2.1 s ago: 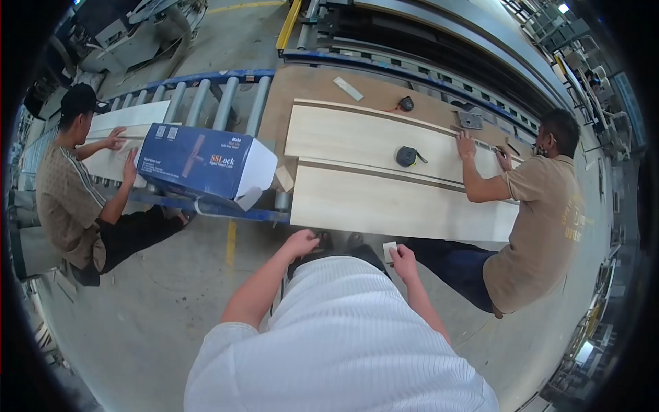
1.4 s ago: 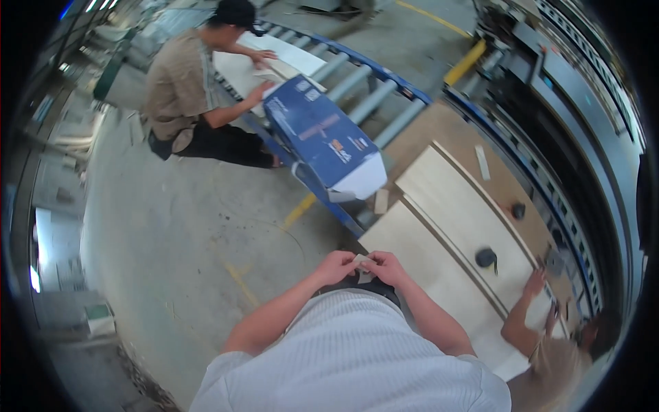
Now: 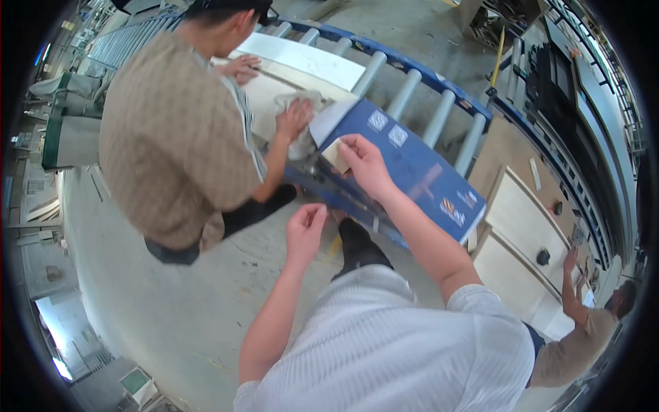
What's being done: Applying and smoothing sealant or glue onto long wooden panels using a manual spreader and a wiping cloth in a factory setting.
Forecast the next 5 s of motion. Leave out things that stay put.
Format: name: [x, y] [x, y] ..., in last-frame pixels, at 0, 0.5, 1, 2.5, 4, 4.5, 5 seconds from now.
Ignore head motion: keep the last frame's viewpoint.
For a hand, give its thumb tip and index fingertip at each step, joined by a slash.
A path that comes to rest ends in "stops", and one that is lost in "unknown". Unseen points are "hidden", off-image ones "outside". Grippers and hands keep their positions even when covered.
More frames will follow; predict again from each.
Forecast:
small beige spreader card: [336, 154] [316, 93] [308, 91] [311, 93] [306, 90] stops
left hand: [326, 207]/[327, 208] [338, 124]/[335, 120] [267, 83]/[250, 85] [259, 117]/[262, 101] [287, 102]/[308, 96] stops
right hand: [340, 145]/[336, 145] [315, 89]/[317, 89] [308, 91]/[313, 88] [307, 90]/[315, 91] [302, 87]/[311, 88] [301, 86]/[310, 86] [306, 86]/[311, 84]

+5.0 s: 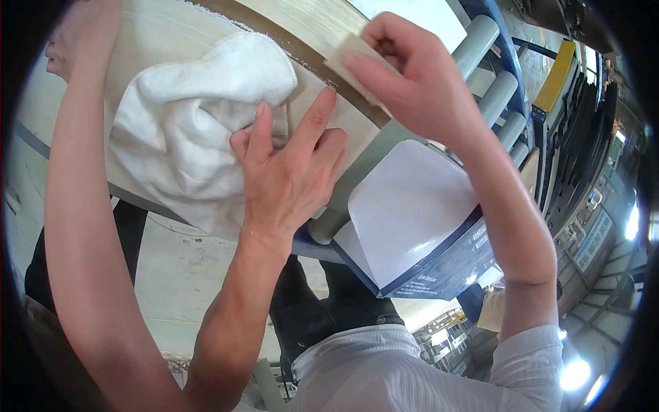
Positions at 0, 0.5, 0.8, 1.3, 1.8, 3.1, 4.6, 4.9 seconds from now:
small beige spreader card: [355, 64] hidden hidden hidden [378, 74] [308, 44] [316, 57] [302, 51]
left hand: [255, 111]/[333, 98] [242, 114]/[324, 101] [240, 113]/[330, 98] [241, 111]/[323, 92] [201, 123]/[265, 86] [144, 145]/[156, 116] [152, 148]/[161, 122] [153, 150]/[161, 126]
right hand: [350, 66]/[359, 53] [375, 83]/[319, 62] [377, 88]/[323, 66] [375, 90]/[322, 66] [380, 71]/[363, 34] [300, 36]/[327, 38] [304, 47]/[324, 46] [292, 39]/[316, 37]

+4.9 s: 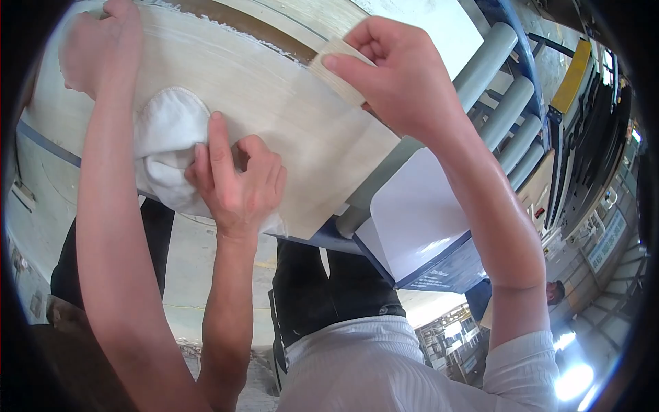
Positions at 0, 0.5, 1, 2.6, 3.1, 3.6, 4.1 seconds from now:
small beige spreader card: [339, 70] [341, 71] [343, 68] [339, 64] [339, 41] [369, 53] [360, 43]
left hand: [193, 156]/[201, 134] [194, 155]/[203, 133] [191, 153]/[199, 129] [192, 151]/[205, 124] [194, 151]/[206, 128] [188, 160]/[205, 130] [185, 155]/[209, 120]
right hand: [329, 60]/[350, 56] [333, 61]/[351, 59] [333, 60]/[350, 60] [332, 53]/[345, 49] [331, 33]/[345, 25] [340, 79]/[351, 53] [317, 72]/[337, 55]

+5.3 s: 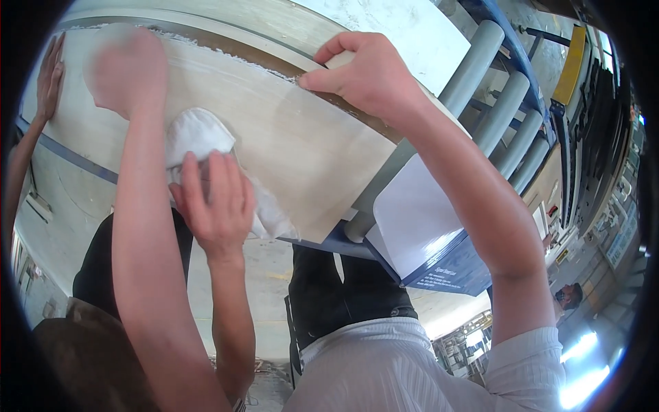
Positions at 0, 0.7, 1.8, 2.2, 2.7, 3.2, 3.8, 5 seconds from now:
small beige spreader card: [340, 60] [310, 43] [316, 50] [417, 138] [514, 280] [392, 356] [410, 362] [436, 351]
left hand: [167, 189]/[190, 157] [183, 153]/[205, 114] [182, 153]/[204, 112] [138, 31]/[112, 42] [378, 278]/[364, 259] [248, 311]/[236, 299] [357, 306]/[351, 292] [437, 299]/[437, 289]
right hand: [304, 86]/[325, 72] [278, 69]/[299, 57] [279, 76]/[302, 59] [260, 56]/[281, 43] [515, 288]/[504, 278] [392, 358]/[387, 355] [408, 364]/[405, 362] [438, 351]/[439, 349]

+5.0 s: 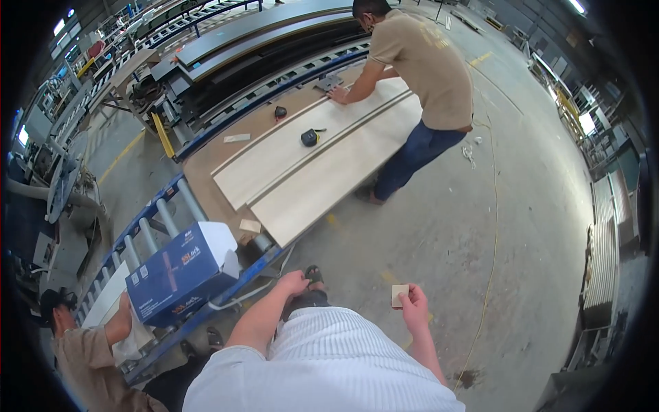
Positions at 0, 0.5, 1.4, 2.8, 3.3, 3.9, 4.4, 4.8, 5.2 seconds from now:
small beige spreader card: [399, 296] [389, 251] hidden hidden hidden hidden hidden hidden hidden
left hand: [309, 283]/[303, 279] [282, 282]/[276, 282] [327, 249]/[319, 251] [340, 239]/[329, 238] [335, 245]/[324, 245] [319, 239]/[310, 239] [303, 218]/[297, 212] [293, 222]/[289, 211] [293, 220]/[289, 209]
right hand: [403, 293]/[401, 289] [390, 252]/[390, 258] [426, 254]/[431, 258] [417, 239]/[419, 243] [415, 237]/[418, 240] [414, 237]/[417, 241] [390, 241]/[395, 244] [385, 259]/[389, 262] [381, 247]/[386, 250]

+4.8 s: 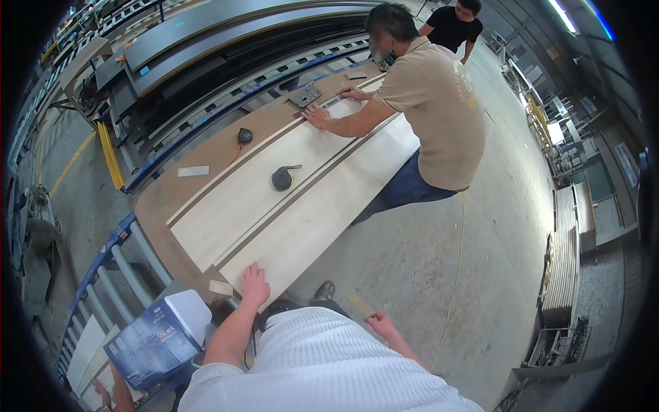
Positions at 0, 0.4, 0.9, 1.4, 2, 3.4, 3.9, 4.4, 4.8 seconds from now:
left hand: [268, 285]/[262, 272] [268, 283]/[263, 270] [267, 283]/[263, 271] [266, 280]/[262, 270] [266, 280]/[262, 270] [263, 269]/[259, 265] [324, 278]/[312, 280] [406, 288]/[395, 290] [426, 285]/[409, 286]
right hand: [365, 319]/[369, 319] [363, 310]/[367, 310] [365, 314]/[369, 313] [364, 315]/[368, 315] [363, 314]/[367, 313] [365, 315]/[370, 314] [377, 308]/[381, 308] [407, 300]/[407, 301] [410, 309]/[409, 311]

